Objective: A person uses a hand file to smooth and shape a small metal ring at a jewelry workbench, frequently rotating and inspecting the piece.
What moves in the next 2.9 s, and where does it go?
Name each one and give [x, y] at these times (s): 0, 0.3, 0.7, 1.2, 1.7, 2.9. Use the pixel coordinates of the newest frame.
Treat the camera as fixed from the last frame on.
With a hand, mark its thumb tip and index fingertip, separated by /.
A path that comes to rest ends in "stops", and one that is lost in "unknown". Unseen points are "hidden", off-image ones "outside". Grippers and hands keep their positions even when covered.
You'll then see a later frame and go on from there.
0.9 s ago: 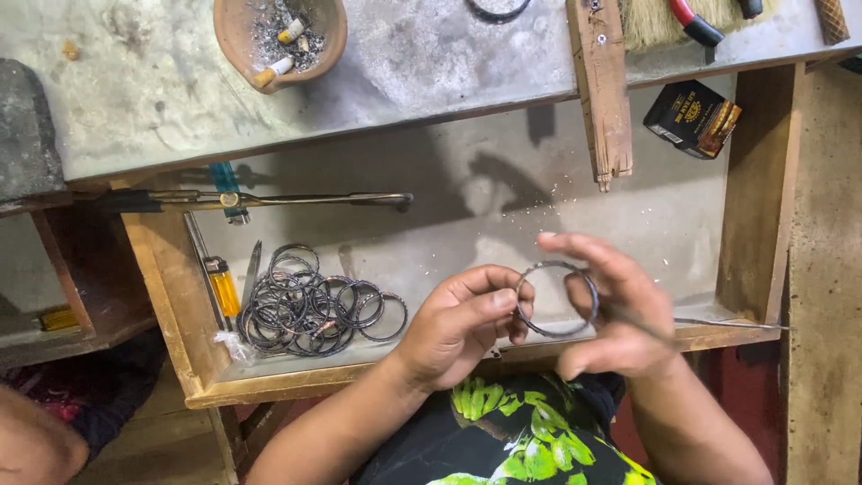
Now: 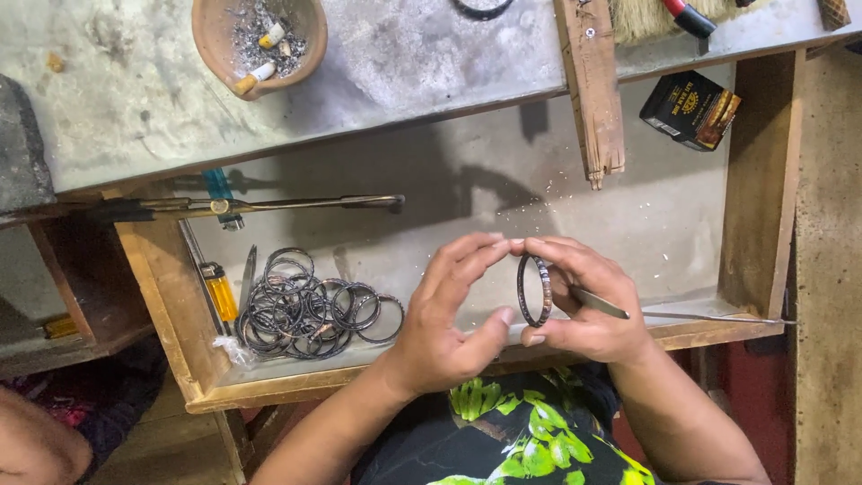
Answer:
dark patterned metal bangle: [535, 290] [533, 295] [513, 296] hidden hidden hidden
dark patterned metal bangle: [482, 4] [482, 4] [482, 4] [482, 4] [482, 4] [671, 207]
flat metal hand file: [595, 302] [593, 301] [593, 294] [619, 258] [628, 234] [647, 181]
left hand: [507, 310]/[503, 247] [529, 319]/[529, 253] [511, 321]/[513, 260] [287, 355]/[247, 277] [482, 84]/[482, 30] [614, 279]/[613, 228]
right hand: [526, 342]/[529, 244] [526, 341]/[526, 248] [536, 340]/[533, 234] [560, 274]/[564, 216] [587, 236]/[588, 227] [623, 213]/[599, 210]

